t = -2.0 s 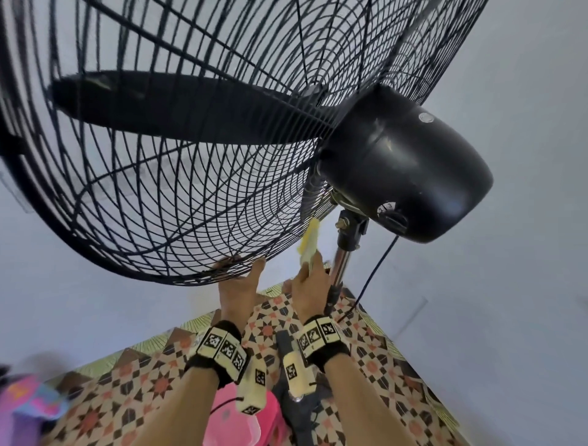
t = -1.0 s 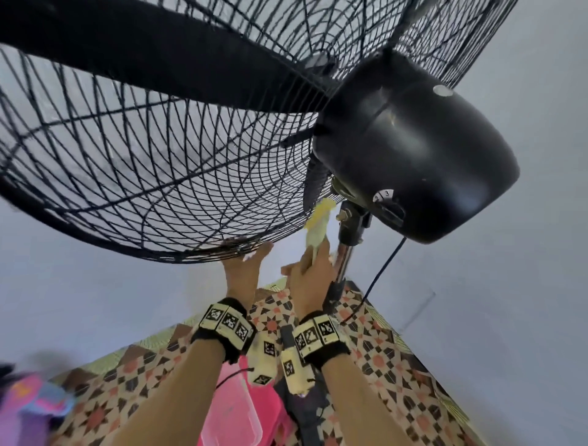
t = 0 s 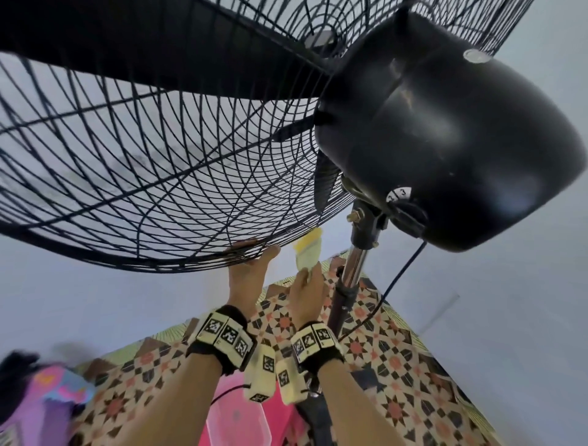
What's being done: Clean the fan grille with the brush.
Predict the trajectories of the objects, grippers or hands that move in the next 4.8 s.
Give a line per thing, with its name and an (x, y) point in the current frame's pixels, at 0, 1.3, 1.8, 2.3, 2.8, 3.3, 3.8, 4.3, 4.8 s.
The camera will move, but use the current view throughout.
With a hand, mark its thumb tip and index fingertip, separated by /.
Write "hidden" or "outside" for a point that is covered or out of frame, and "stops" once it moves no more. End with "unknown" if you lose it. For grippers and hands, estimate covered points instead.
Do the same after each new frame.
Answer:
pale green brush with yellow bristles: (309, 250) (303, 250) (313, 250) (307, 256) (275, 213) (413, 34) outside (535, 111) (567, 125)
black pedestal fan: (322, 92) (324, 105) (328, 104) (326, 98) (344, 58) (365, 13) outside (415, 1) (504, 8)
left hand: (278, 247)/(262, 245) (277, 247)/(261, 245) (276, 246)/(258, 244) (277, 243)/(261, 242) (307, 226)/(308, 251) (440, 16)/(424, 63) outside/(433, 45) (584, 98)/(476, 88) outside/(492, 164)
right hand: (308, 267)/(310, 261) (290, 260)/(294, 257) (309, 263)/(309, 264) (304, 271)/(306, 276) (273, 279)/(276, 257) (487, 88)/(481, 90) (486, 82)/(477, 141) outside unknown

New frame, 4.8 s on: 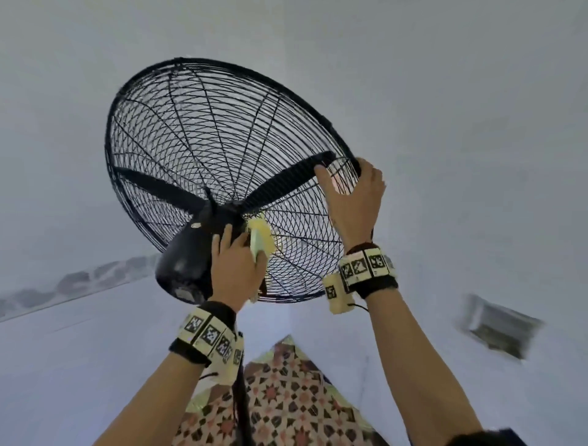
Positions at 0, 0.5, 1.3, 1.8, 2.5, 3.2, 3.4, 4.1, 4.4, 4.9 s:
pale green brush with yellow bristles: (261, 240) (268, 313) (269, 318) (270, 317) (298, 332) (264, 314) (282, 324) (262, 307) (256, 308) (264, 306)
black pedestal fan: (228, 207) (241, 214) (251, 220) stops
left hand: (262, 253)/(250, 256) (270, 324)/(264, 323) (278, 329)/(277, 327) (276, 328)/(274, 327) (294, 344)/(295, 341) (264, 330)/(263, 319) (279, 339)/(279, 331) (258, 319)/(254, 312) (252, 318)/(247, 309) (260, 319)/(258, 309)
right hand: (322, 169)/(355, 161) (344, 260)/(370, 266) (320, 291)/(357, 281) (321, 292)/(359, 280) (323, 293)/(358, 282) (322, 294)/(357, 283) (322, 292)/(359, 282) (323, 293)/(360, 282) (322, 291)/(359, 281) (324, 288)/(358, 277)

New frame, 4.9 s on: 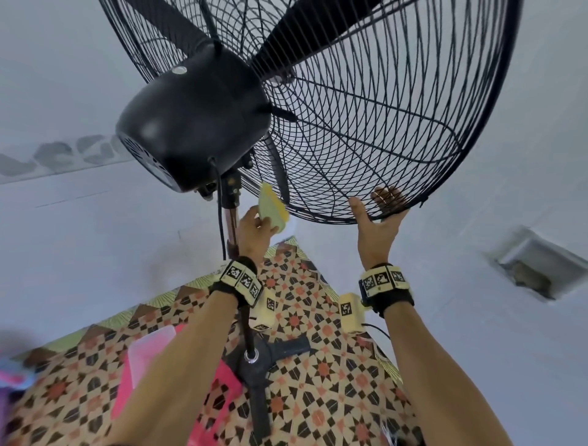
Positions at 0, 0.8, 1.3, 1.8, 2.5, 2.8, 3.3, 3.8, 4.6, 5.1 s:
pale green brush with yellow bristles: (272, 209) (264, 197) (275, 194) (273, 194) (271, 185) (258, 174) (260, 175) (266, 176) stops
left hand: (267, 222)/(264, 211) (258, 211)/(256, 203) (269, 212)/(269, 200) (261, 207)/(258, 190) (257, 201)/(252, 178) (253, 187)/(244, 165) (249, 186)/(241, 169) (252, 189)/(246, 171) (250, 190)/(239, 160) (248, 186)/(242, 154)

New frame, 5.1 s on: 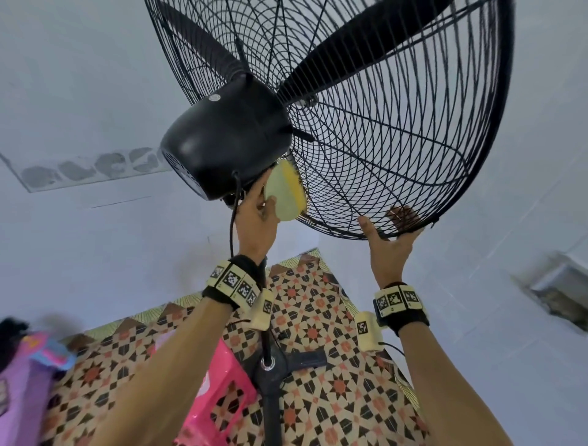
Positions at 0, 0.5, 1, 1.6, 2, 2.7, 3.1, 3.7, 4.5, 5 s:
pale green brush with yellow bristles: (285, 191) (289, 192) (298, 202) (313, 232) (321, 243) (303, 222) (330, 256) (330, 259) (317, 254) (305, 235)
left hand: (271, 197)/(267, 168) (274, 201)/(266, 175) (284, 212)/(276, 190) (301, 236)/(298, 215) (308, 247)/(308, 227) (293, 234)/(285, 216) (325, 264)/(314, 248) (334, 266)/(327, 266) (318, 263)/(317, 260) (300, 243)/(293, 227)

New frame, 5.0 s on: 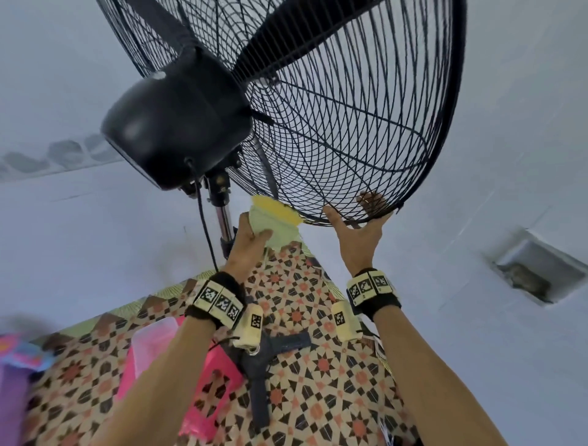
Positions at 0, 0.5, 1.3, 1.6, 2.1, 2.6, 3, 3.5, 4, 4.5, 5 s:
pale green brush with yellow bristles: (274, 223) (262, 186) (259, 171) (252, 170) (262, 175) (260, 171) (262, 176) (266, 174) (271, 184) (267, 187) (279, 194)
black pedestal fan: (250, 95) (238, 81) (226, 70) (221, 71) (225, 70) (225, 70) (222, 73) stops
left hand: (269, 232)/(261, 215) (250, 196)/(242, 183) (248, 177)/(244, 164) (243, 176)/(239, 163) (249, 184)/(243, 169) (241, 185)/(237, 170) (246, 191)/(239, 178) (248, 192)/(248, 182) (253, 199)/(254, 187) (252, 200)/(252, 190) (259, 210)/(259, 200)
right hand: (327, 207)/(377, 194) (354, 192)/(386, 188) (361, 147)/(414, 149) (356, 148)/(408, 152) (360, 152)/(410, 160) (360, 152)/(410, 162) (358, 159)/(408, 163) (357, 157)/(409, 162) (356, 160)/(409, 164) stops

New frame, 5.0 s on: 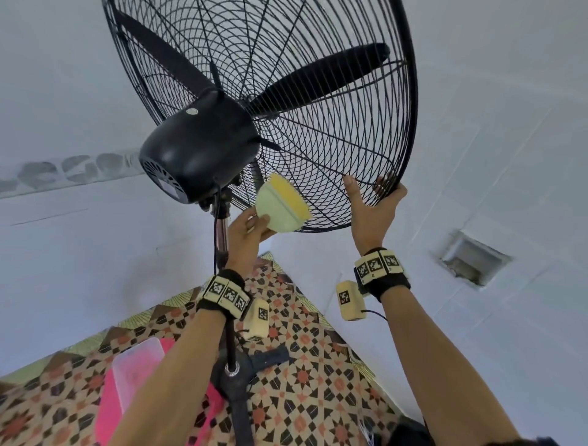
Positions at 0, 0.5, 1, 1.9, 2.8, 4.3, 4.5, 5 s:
pale green brush with yellow bristles: (281, 204) (293, 208) (291, 212) (284, 224) (287, 235) (302, 247) (327, 249) (302, 246)
black pedestal fan: (248, 112) (249, 112) (250, 111) (252, 111) (252, 113) (279, 136) stops
left hand: (265, 218)/(264, 210) (277, 221)/(276, 216) (273, 225)/(272, 222) (275, 233)/(272, 232) (283, 244)/(280, 246) (302, 259)/(300, 263) (321, 264)/(318, 265) (314, 259)/(310, 250)
right hand: (349, 177)/(382, 181) (348, 179)/(384, 180) (348, 180)/(385, 180) (349, 179)/(386, 180) (349, 180)/(385, 180) (350, 188)/(384, 180) (350, 193)/(383, 185) (350, 194)/(387, 175)

